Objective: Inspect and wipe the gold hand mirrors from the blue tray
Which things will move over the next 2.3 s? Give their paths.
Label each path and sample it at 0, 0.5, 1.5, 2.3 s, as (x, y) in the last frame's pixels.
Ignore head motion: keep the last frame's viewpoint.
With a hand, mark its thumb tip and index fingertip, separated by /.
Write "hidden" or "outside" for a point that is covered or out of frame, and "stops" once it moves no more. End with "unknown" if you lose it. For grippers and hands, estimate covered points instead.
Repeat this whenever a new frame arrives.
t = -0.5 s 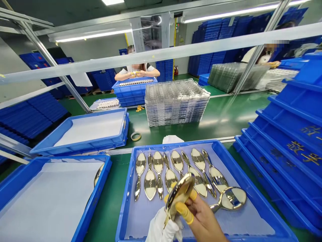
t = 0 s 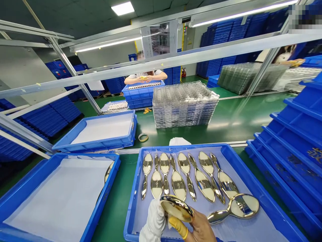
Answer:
gold hand mirror: (175, 210) (172, 194) (176, 198) (173, 191)
right hand: (169, 222)/(163, 202) (166, 213)/(162, 198) (172, 195)/(168, 196) (170, 192)/(170, 194)

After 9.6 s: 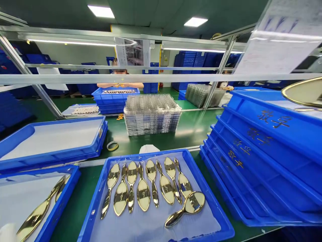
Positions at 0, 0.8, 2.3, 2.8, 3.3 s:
gold hand mirror: hidden (148, 220) (139, 183) (136, 185) (130, 184)
gold hand mirror: hidden (124, 233) (114, 222) stops

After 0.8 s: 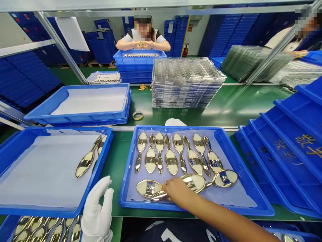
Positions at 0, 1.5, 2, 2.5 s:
gold hand mirror: (182, 187) (183, 156) (184, 157) (180, 155)
gold hand mirror: (158, 190) (166, 186) stops
left hand: (110, 188)/(110, 179) (192, 207)/(186, 196) (193, 203)/(204, 224) unknown
right hand: (169, 188)/(167, 190) (184, 154)/(178, 159) (184, 152)/(181, 161) (176, 154)/(173, 158)

